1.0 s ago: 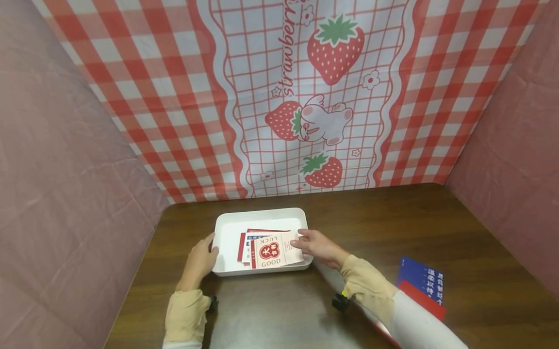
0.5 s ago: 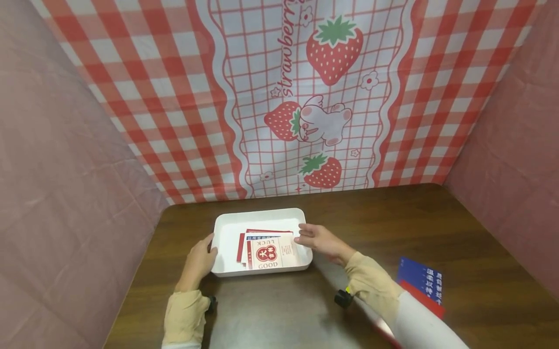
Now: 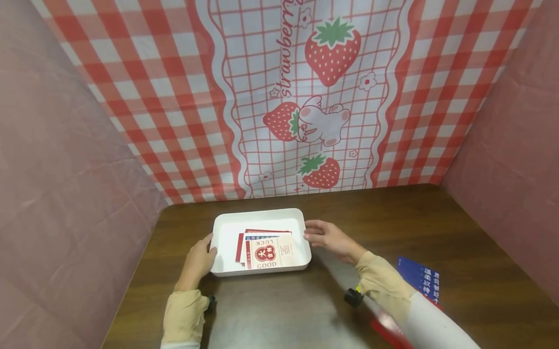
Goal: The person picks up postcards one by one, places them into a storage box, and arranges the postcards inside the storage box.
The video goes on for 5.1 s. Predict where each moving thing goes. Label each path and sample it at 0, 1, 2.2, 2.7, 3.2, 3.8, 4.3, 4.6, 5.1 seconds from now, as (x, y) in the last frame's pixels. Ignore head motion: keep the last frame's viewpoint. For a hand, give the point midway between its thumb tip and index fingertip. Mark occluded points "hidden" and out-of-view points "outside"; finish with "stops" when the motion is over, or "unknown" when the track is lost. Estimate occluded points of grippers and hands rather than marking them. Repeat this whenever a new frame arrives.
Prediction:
red Be Myself postcard: (391, 330) (391, 330) (391, 330) (391, 330) (391, 330) (391, 330) (404, 322) stops
right hand: (310, 228) (333, 227) (367, 244) (381, 254) (389, 269) (389, 284) (391, 294) (391, 297) (396, 293)

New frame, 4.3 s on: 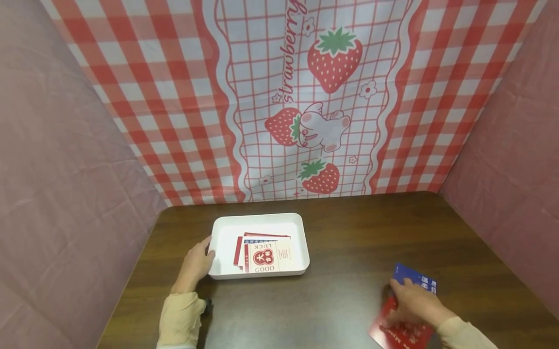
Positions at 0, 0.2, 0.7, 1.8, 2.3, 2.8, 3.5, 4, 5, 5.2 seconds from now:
red Be Myself postcard: (403, 327) (401, 328) (401, 327) (404, 323) (404, 322) (403, 322) (403, 321) (397, 318) (387, 299) (385, 295)
right hand: (389, 300) (389, 303) (394, 299) (411, 293) (408, 291) (407, 291) (402, 290) (399, 282) unknown

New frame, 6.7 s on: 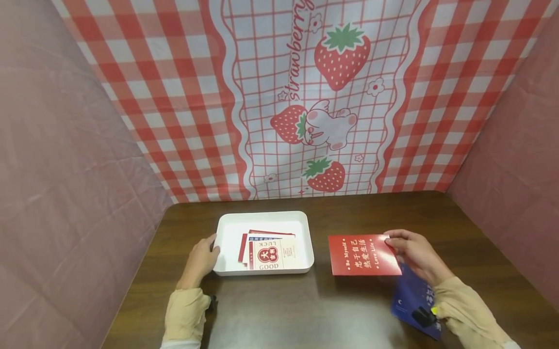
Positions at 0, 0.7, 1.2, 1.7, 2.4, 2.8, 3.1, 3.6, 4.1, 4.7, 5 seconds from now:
red Be Myself postcard: (364, 255) (361, 249) (351, 246) (344, 244) (331, 238) (325, 237) (320, 237) (308, 239) (297, 247) (282, 250) (278, 252)
right hand: (386, 236) (384, 232) (376, 229) (369, 226) (358, 223) (351, 222) (346, 221) (336, 223) (323, 229) (308, 235) (307, 236)

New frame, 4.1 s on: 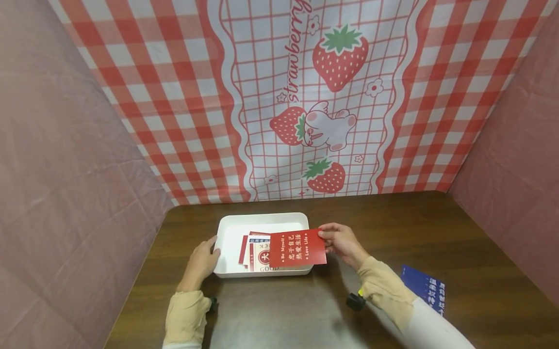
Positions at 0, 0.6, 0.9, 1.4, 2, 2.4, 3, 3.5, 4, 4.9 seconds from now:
red Be Myself postcard: (297, 248) (283, 252) (278, 254) (269, 256) stops
right hand: (323, 230) (309, 236) (307, 237) (300, 246) (306, 240) (313, 235) (325, 232) (338, 232) unknown

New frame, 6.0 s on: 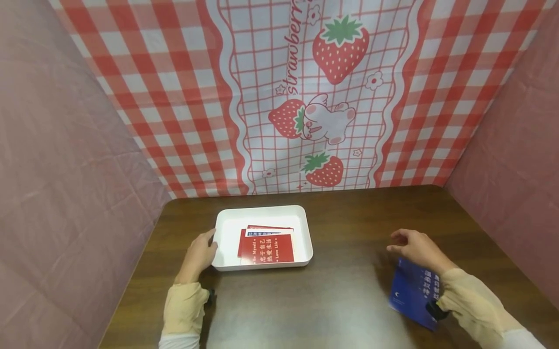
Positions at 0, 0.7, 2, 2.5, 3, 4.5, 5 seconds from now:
blue postcard with crescent moon: (415, 292) (415, 292) (422, 303) (416, 299) (412, 296) (396, 291) (396, 286)
right hand: (392, 243) (398, 256) (406, 275) unknown

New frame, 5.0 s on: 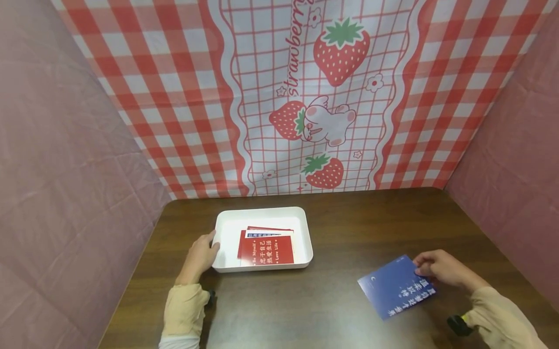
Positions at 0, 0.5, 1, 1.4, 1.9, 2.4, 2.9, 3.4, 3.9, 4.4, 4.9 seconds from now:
blue postcard with crescent moon: (397, 287) (395, 277) (390, 271) (389, 269) (385, 265) (380, 254) (372, 241) (360, 231) (349, 227) (339, 224) (328, 224)
right hand: (418, 269) (419, 265) (415, 261) (414, 258) (410, 254) (407, 246) (398, 234) (387, 226) (376, 222) (368, 219) (356, 219)

